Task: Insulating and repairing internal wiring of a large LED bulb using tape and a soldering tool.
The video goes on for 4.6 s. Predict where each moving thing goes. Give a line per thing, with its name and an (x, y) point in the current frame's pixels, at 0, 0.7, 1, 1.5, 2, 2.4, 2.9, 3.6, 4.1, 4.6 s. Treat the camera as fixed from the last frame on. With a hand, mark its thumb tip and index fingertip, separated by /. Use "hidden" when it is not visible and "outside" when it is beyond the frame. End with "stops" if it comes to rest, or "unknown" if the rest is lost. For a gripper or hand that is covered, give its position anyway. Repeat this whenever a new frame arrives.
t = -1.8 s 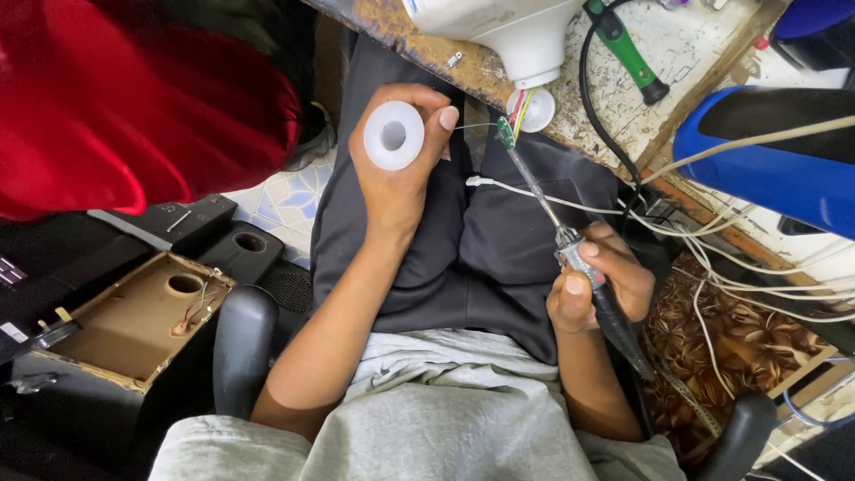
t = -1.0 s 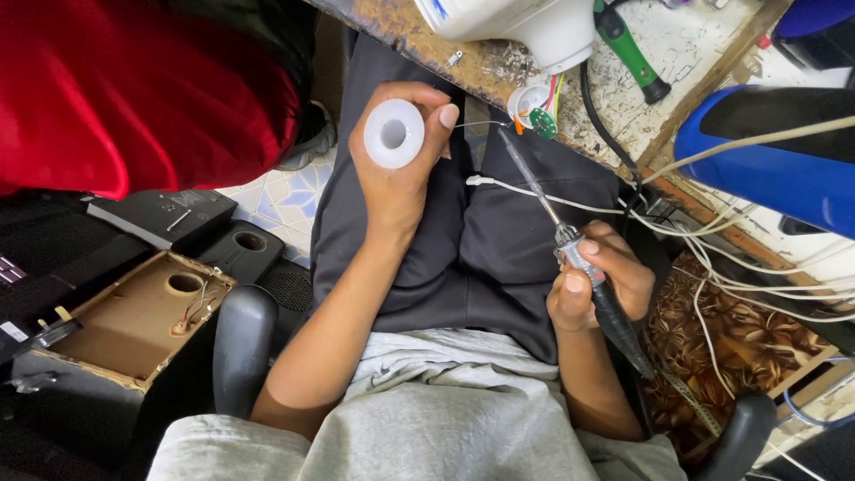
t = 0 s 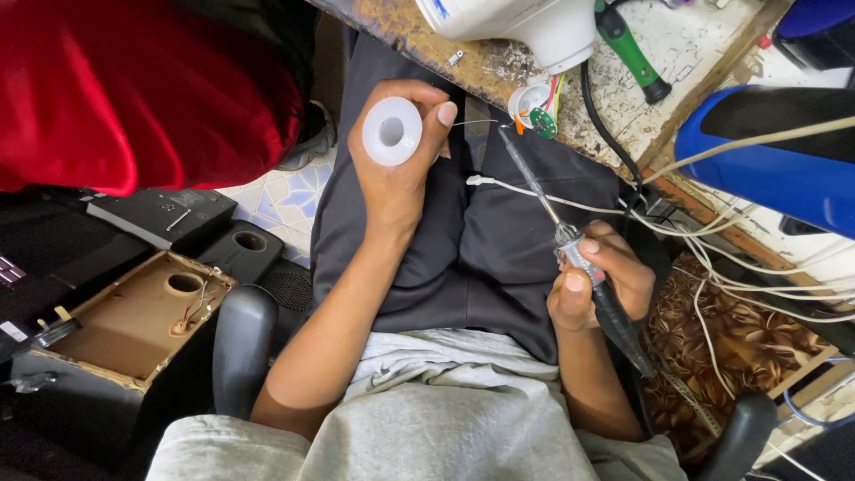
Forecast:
white solder wire spool: (391, 131) (390, 131) (390, 132) (390, 131) (389, 130) (388, 130) (388, 132) (373, 146) (332, 133) (347, 74)
black-handled soldering iron: (574, 253) (574, 252) (572, 251) (583, 255) (580, 253) (574, 253) (572, 250) (586, 278) (589, 309) (590, 328)
left hand: (455, 105)/(439, 104) (452, 107)/(437, 103) (452, 106)/(437, 104) (453, 105)/(437, 104) (452, 107)/(437, 103) (449, 105)/(435, 102) (449, 104)/(434, 100) (434, 117)/(419, 117) (380, 130)/(302, 83) (382, 79)/(315, 50)
right hand: (579, 274)/(591, 252) (579, 272)/(590, 250) (575, 272)/(587, 249) (588, 276)/(599, 254) (582, 273)/(593, 250) (576, 274)/(588, 252) (575, 271)/(587, 249) (589, 303)/(599, 276) (585, 330)/(592, 297) (586, 347)/(593, 313)

